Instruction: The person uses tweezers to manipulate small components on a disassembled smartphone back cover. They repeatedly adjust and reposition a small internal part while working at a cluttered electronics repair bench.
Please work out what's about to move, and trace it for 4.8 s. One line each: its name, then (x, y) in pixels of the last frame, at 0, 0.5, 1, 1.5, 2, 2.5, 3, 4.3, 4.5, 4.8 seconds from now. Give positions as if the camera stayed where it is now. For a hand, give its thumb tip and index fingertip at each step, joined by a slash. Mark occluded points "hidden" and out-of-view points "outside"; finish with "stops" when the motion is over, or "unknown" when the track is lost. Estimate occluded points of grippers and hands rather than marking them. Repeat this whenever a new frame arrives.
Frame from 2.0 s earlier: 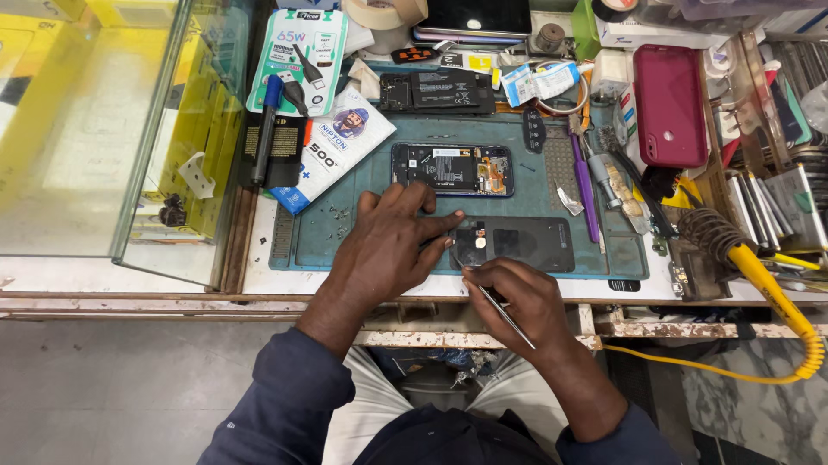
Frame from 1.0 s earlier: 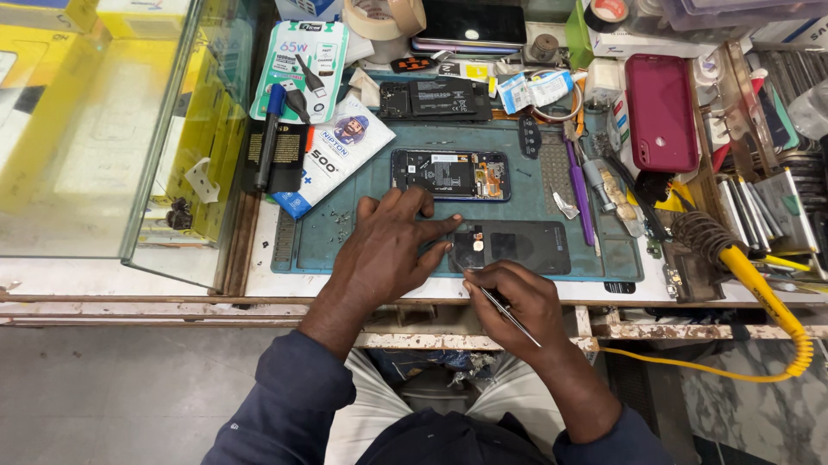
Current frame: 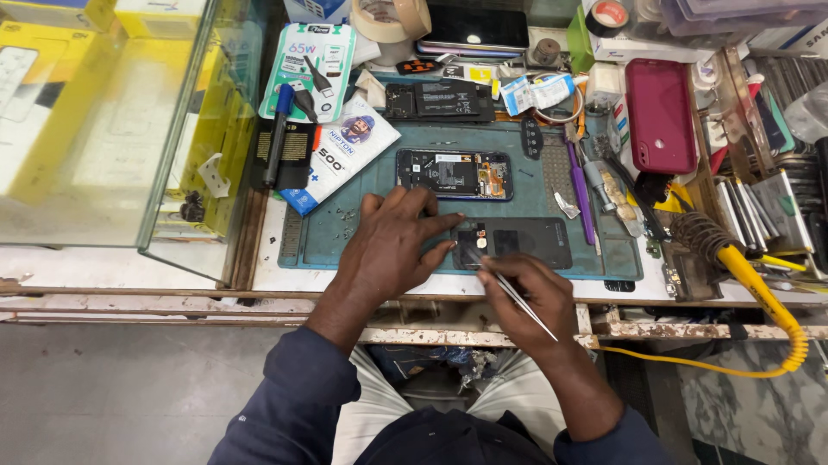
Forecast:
metal tweezers: (514, 297) (524, 280) (525, 282) (523, 285) (520, 285) (537, 288) (507, 296) (499, 296) stops
left hand: (450, 250)/(458, 220) (459, 250)/(452, 255) (463, 243)/(464, 235) (453, 246)/(454, 234) (397, 230)/(393, 231) (389, 239)/(396, 223) (441, 242)/(458, 228) (445, 245)/(458, 232) stops
right hand: (483, 276)/(487, 262) (499, 257)/(499, 245) (501, 259)/(500, 249) (500, 263)/(499, 250) (495, 265)/(496, 251) (509, 265)/(510, 236) (476, 278)/(483, 269) (473, 275)/(480, 270) stops

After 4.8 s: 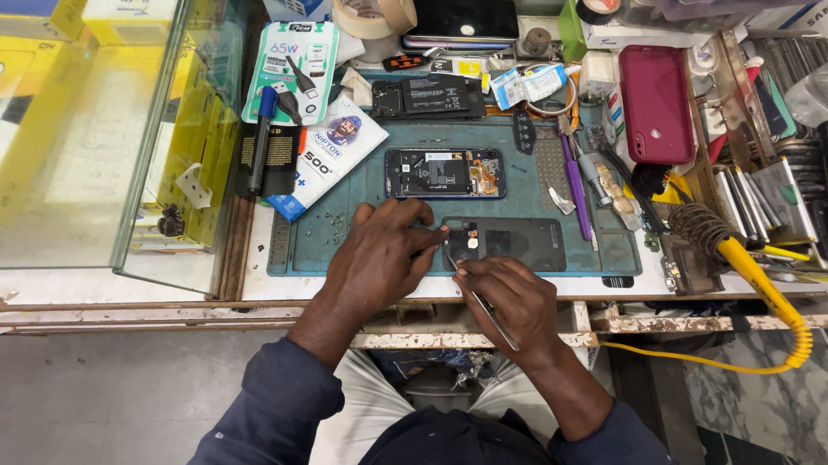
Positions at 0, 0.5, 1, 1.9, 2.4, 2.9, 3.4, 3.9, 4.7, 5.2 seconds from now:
metal tweezers: (481, 302) (486, 296) (497, 300) (506, 303) (526, 294) (495, 294) (486, 291) (487, 290) (729, 366) outside
left hand: (433, 249)/(442, 237) (431, 252)/(443, 237) (441, 256)/(439, 250) (437, 251)/(446, 232) (394, 234)/(384, 229) (425, 262)/(436, 240) (425, 261)/(436, 244) (423, 262)/(434, 245) (420, 235)/(409, 239) (421, 244)/(415, 215)
right hand: (459, 279)/(464, 280) (463, 280)/(468, 273) (467, 280)/(477, 272) (476, 278)/(486, 266) (489, 273)/(496, 255) (464, 278)/(469, 267) (461, 275)/(466, 268) (460, 271)/(467, 266) (684, 311)/(664, 283) (813, 203)/outside

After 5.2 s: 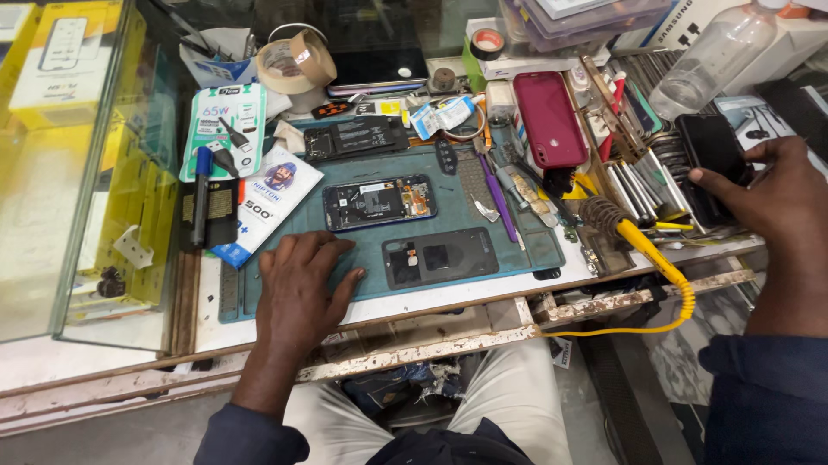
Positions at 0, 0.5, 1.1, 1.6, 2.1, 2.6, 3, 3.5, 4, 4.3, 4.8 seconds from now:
metal tweezers: (756, 174) (757, 173) (760, 178) (758, 177) (758, 178) (756, 178) (758, 179) (791, 176) (687, 240) (555, 258) (465, 309)
smartphone with blue lock screen: (714, 158) (712, 155) (714, 155) (713, 156) (716, 155) (714, 158) (714, 157) (746, 143) (608, 208) (496, 248) (398, 326)
left hand: (359, 273)/(349, 247) (360, 274)/(348, 246) (359, 274)/(348, 247) (360, 273)/(347, 246) (359, 273)/(346, 246) (359, 273)/(346, 246) (359, 272)/(346, 245) (357, 272)/(345, 245) (338, 263)/(341, 251) (332, 257)/(341, 249) (393, 361)/(393, 259)
right hand: (697, 183)/(761, 177) (692, 179)/(754, 166) (689, 178)/(755, 170) (689, 180)/(754, 169) (692, 179)/(754, 169) (690, 180)/(753, 169) (688, 185)/(757, 170) (716, 174)/(782, 165) (577, 263)/(654, 228) (482, 290)/(528, 255) (431, 353)/(445, 316)

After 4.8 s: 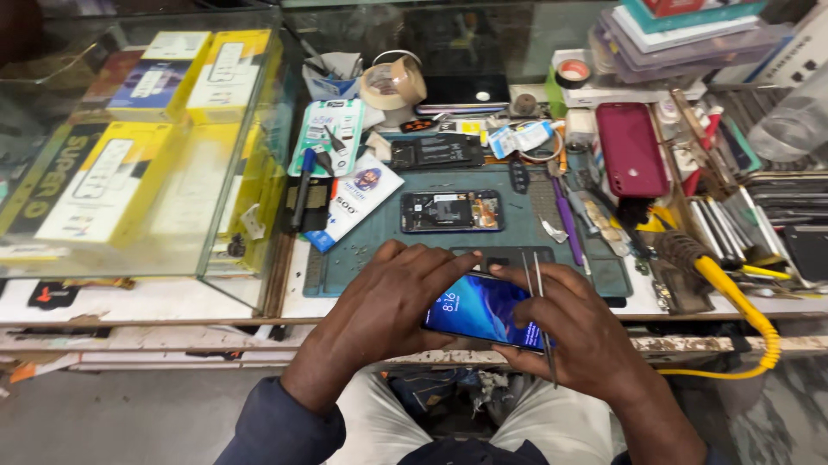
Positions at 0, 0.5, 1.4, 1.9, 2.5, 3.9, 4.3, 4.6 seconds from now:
metal tweezers: (540, 314) (591, 307) (524, 297) (502, 290) (500, 287) (492, 296) stops
smartphone with blue lock screen: (485, 310) (141, 162) hidden hidden hidden hidden hidden hidden
left hand: (467, 349)/(479, 255) (167, 233)/(92, 192) (109, 296)/(90, 294) (115, 303)/(94, 300) (370, 278)/(363, 248) (461, 286)/(452, 247) stops
right hand: (501, 351)/(521, 317) (554, 300)/(557, 279) (507, 287)/(506, 266) (482, 285)/(482, 267) (480, 281)/(481, 262) (472, 286)/(476, 277) stops

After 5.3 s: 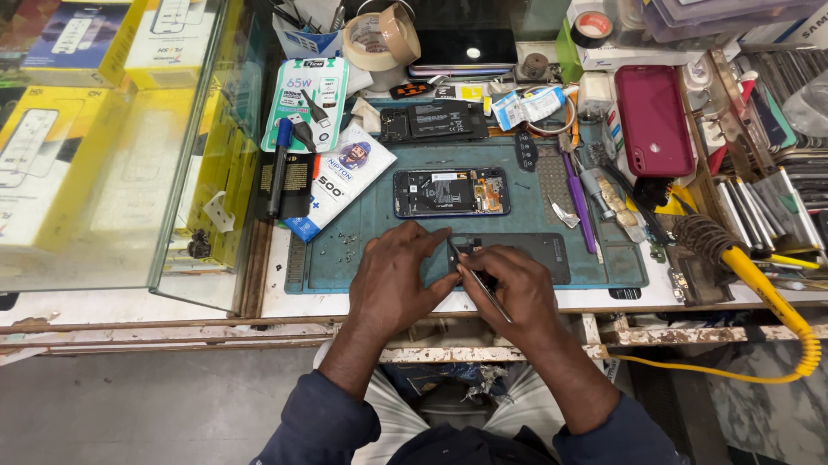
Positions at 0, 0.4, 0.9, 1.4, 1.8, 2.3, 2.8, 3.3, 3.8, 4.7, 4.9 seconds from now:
metal tweezers: (481, 284) (482, 285) (487, 286) (501, 286) (502, 287) (506, 289) (494, 290) (519, 302) (505, 316) (492, 311) (499, 313)
left hand: (455, 280)/(446, 230) (455, 280)/(444, 231) (455, 281)/(443, 231) (453, 268)/(446, 237) (446, 247)/(444, 244) (428, 243)/(424, 237) (371, 225)/(360, 232) (401, 253)/(400, 249) (438, 264)/(438, 238) stops
right hand: (464, 273)/(464, 259) (466, 276)/(468, 265) (466, 271)/(467, 260) (474, 272)/(479, 261) (477, 273)/(483, 263) (476, 274)/(479, 262) (471, 278)/(474, 263) (492, 292)/(494, 274) (475, 308)/(477, 297) stops

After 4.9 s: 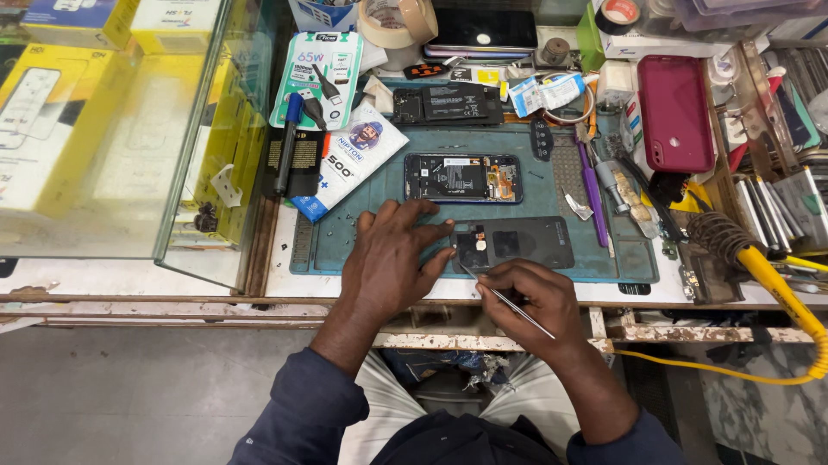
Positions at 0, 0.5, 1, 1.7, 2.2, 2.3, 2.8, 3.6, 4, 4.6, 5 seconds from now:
metal tweezers: (508, 302) (527, 300) (522, 303) (523, 302) (522, 302) (520, 302) (521, 303) (526, 303) (516, 303) (550, 285) (529, 284)
left hand: (448, 256)/(447, 227) (451, 253)/(448, 222) (452, 256)/(450, 224) (452, 256)/(449, 224) (454, 255)/(451, 222) (452, 256)/(449, 223) (452, 255)/(450, 222) (461, 270)/(468, 247) (449, 267)/(441, 266) (437, 247)/(439, 227) (448, 258)/(449, 234)
right hand: (481, 293)/(485, 285) (496, 293)/(501, 288) (493, 298)/(492, 287) (489, 294)/(492, 287) (492, 296)/(493, 289) (492, 296)/(491, 287) (492, 295)/(497, 290) (495, 296)/(500, 290) (491, 304)/(493, 291) (521, 287)/(521, 264) (502, 288)/(500, 276)

